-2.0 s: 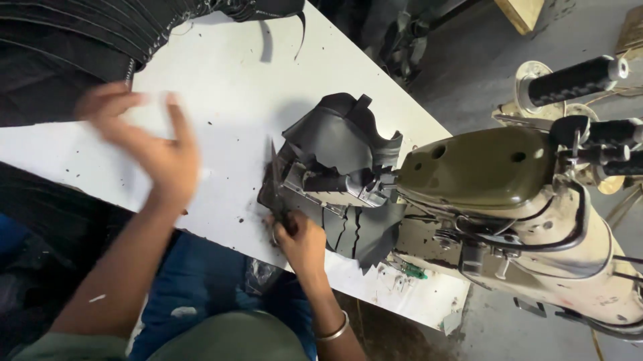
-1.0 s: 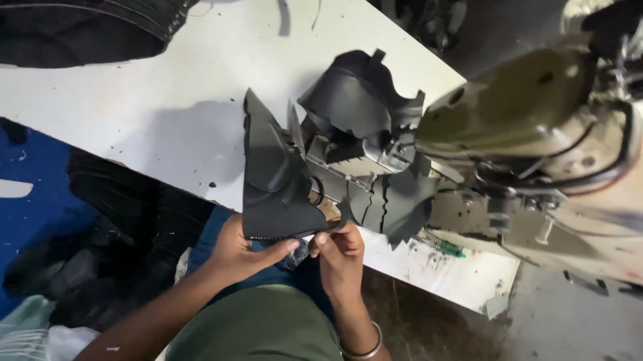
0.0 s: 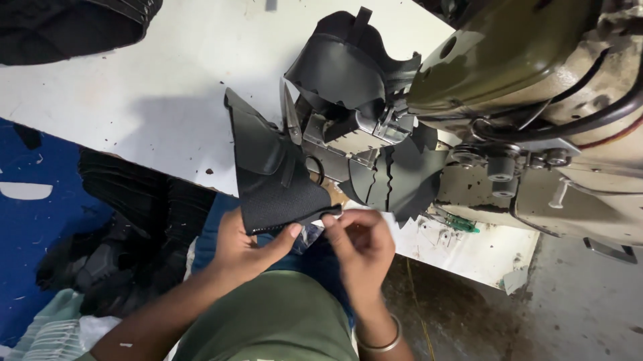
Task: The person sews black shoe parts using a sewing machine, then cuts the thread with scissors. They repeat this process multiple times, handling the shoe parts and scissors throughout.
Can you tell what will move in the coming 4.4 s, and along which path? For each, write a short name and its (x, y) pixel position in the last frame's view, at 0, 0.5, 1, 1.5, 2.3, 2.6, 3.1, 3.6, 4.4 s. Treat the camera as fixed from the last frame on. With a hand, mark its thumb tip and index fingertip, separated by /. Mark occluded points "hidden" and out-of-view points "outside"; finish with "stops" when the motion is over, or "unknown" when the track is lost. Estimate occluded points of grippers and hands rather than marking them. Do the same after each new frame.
black shoe upper: (269, 175) (271, 171) (274, 155) (271, 150) (268, 170) (269, 159) (272, 163) (256, 160) (263, 165)
dark gray notched heel panel: hidden (415, 176) (420, 179) (416, 182) (314, 253) (274, 241) (280, 243) (286, 220) (277, 215)
left hand: (295, 229)/(302, 203) (296, 230)/(297, 205) (288, 222)/(282, 199) (288, 209)/(283, 189) (293, 224)/(286, 216) (286, 246)/(281, 227) (280, 247)/(281, 222) (300, 241)/(305, 219) (290, 237)/(293, 219)
right hand: (330, 223)/(343, 220) (331, 222)/(330, 216) (405, 170)/(434, 164) (420, 179)/(429, 177) (347, 253)/(350, 238) (311, 247)/(341, 246) (310, 242)/(344, 246) (321, 229)/(352, 238) (307, 240)/(311, 189)

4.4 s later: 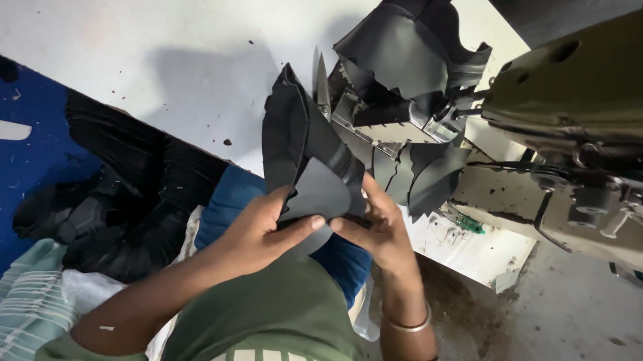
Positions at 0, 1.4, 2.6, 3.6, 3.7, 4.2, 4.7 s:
black shoe upper: (301, 140) (342, 248) (392, 158) (401, 112) (402, 110) (408, 115) (401, 127)
dark gray notched heel panel: (316, 201) (320, 258) (395, 139) (403, 121) (406, 118) (408, 106) (401, 109)
left hand: (320, 224)/(322, 204) (324, 284)/(348, 213) (407, 150)/(439, 130) (432, 141)/(436, 99) (433, 138)/(435, 93) (438, 112)/(451, 68) (434, 118)/(458, 75)
right hand: (333, 227)/(342, 172) (395, 255)/(392, 232) (451, 178)/(453, 148) (450, 98)/(454, 67) (445, 92)/(448, 63) (448, 142)/(477, 117) (414, 175)/(430, 182)

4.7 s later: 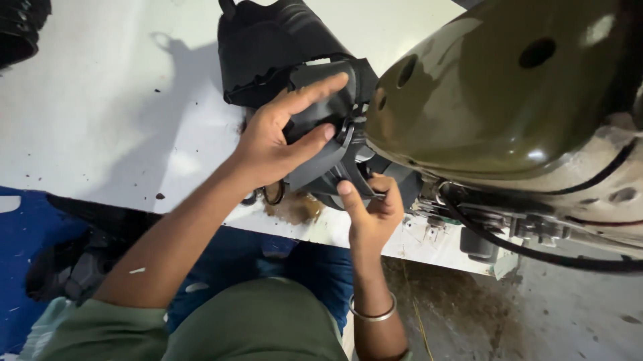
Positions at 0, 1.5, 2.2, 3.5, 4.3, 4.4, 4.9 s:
metal scissors with black handles: (256, 192) (246, 152) (245, 165) (240, 148) (263, 140) stops
black shoe upper: (276, 48) (216, 72) (138, 91) hidden hidden hidden hidden
black shoe upper: (327, 135) (307, 67) stops
black shoe upper: hidden outside outside outside (244, 182) (244, 183) (244, 188)
dark gray notched heel panel: (316, 120) (297, 74) stops
left hand: (333, 134)/(343, 83) (188, 22)/outside (156, 137)/(128, 120) outside (262, 264)/(261, 241) (262, 260)/(262, 242) (266, 261)/(265, 237)
right hand: (345, 186)/(366, 190) (256, 191)/(269, 169) (250, 212)/(256, 210) (245, 203)/(260, 185) (303, 243)/(319, 233) (327, 236)/(336, 229) (299, 261)/(308, 251)

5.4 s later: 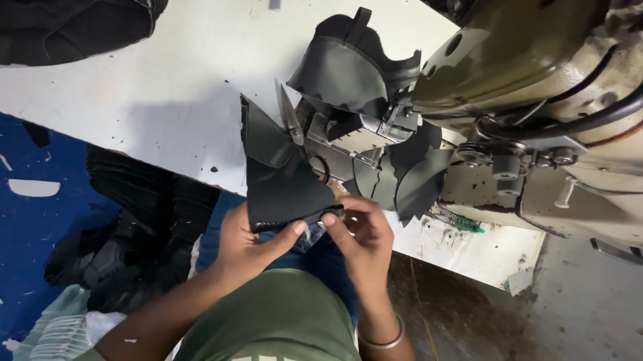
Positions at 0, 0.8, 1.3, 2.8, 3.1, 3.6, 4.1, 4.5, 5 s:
black shoe upper: (276, 175) (275, 178) (259, 162) (276, 150) (278, 152) (276, 155) (275, 158) (286, 168) (284, 177)
dark gray notched heel panel: (422, 185) (422, 185) (424, 187) (282, 231) (285, 233) (294, 211) (287, 210) (279, 220) (276, 215)
left hand: (301, 227)/(303, 198) (302, 225)/(300, 204) (292, 214)/(282, 189) (291, 240)/(285, 214) (285, 234)/(285, 212) (305, 230)/(301, 224) (295, 231)/(297, 215) (283, 233)/(282, 217) (288, 238)/(289, 208)
right hand: (331, 218)/(341, 207) (331, 224)/(330, 219) (416, 180)/(435, 184) (312, 235)/(343, 243) (311, 232)/(341, 237) (320, 222)/(350, 233) (317, 233)/(318, 209) (299, 239)/(316, 191) (295, 247)/(314, 202)

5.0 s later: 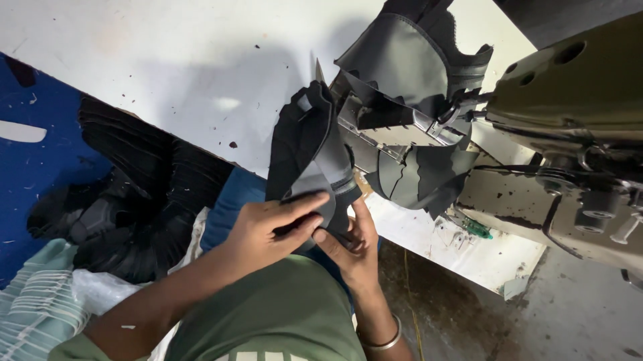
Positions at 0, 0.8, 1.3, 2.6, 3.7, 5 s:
black shoe upper: (309, 155) (408, 248) (442, 158) (434, 109) (445, 114) (436, 57)
dark gray notched heel panel: (309, 201) (359, 249) (390, 163) (401, 131) (411, 113) (414, 73)
left hand: (316, 225)/(324, 194) (371, 267)/(407, 215) (420, 177)/(457, 135) (444, 139)/(445, 106) (447, 120)/(471, 84) (473, 69)/(486, 4)
right hand: (320, 234)/(343, 188) (443, 254)/(439, 243) (470, 185)/(467, 171) (461, 112)/(456, 86) (407, 176)/(432, 178) (486, 146)/(501, 138)

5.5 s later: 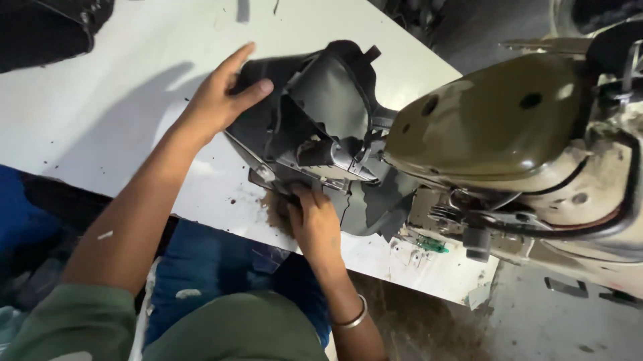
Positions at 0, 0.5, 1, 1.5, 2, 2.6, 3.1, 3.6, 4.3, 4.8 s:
metal scissors with black handles: (266, 175) (272, 191) (276, 196) (269, 172) (281, 161) stops
black shoe upper: (263, 105) (204, 79) (191, 46) hidden hidden hidden hidden hidden hidden hidden
black shoe upper: (42, 42) (42, 42) (42, 42) (42, 42) outside (250, 189) (257, 197) (251, 198) (241, 191) (247, 180)
dark gray notched heel panel: (261, 108) (223, 83) (226, 43) hidden hidden hidden hidden hidden hidden hidden
left hand: (263, 86)/(244, 39) (227, 132)/(208, 109) (202, 136)/(189, 97) (66, 47)/outside (77, 41)/(47, 30) (263, 262)/(262, 252) (278, 276)/(280, 248) (271, 271)/(273, 245) (277, 262)/(270, 238) (271, 244)/(266, 227)
right hand: (290, 208)/(297, 188) (269, 232)/(273, 225) (268, 224)/(273, 224) (263, 211)/(279, 204) (264, 220)/(274, 216) (336, 241)/(336, 241) (294, 267)/(302, 260) (306, 257)/(309, 246) (330, 238)/(333, 229) (378, 186)/(410, 172)

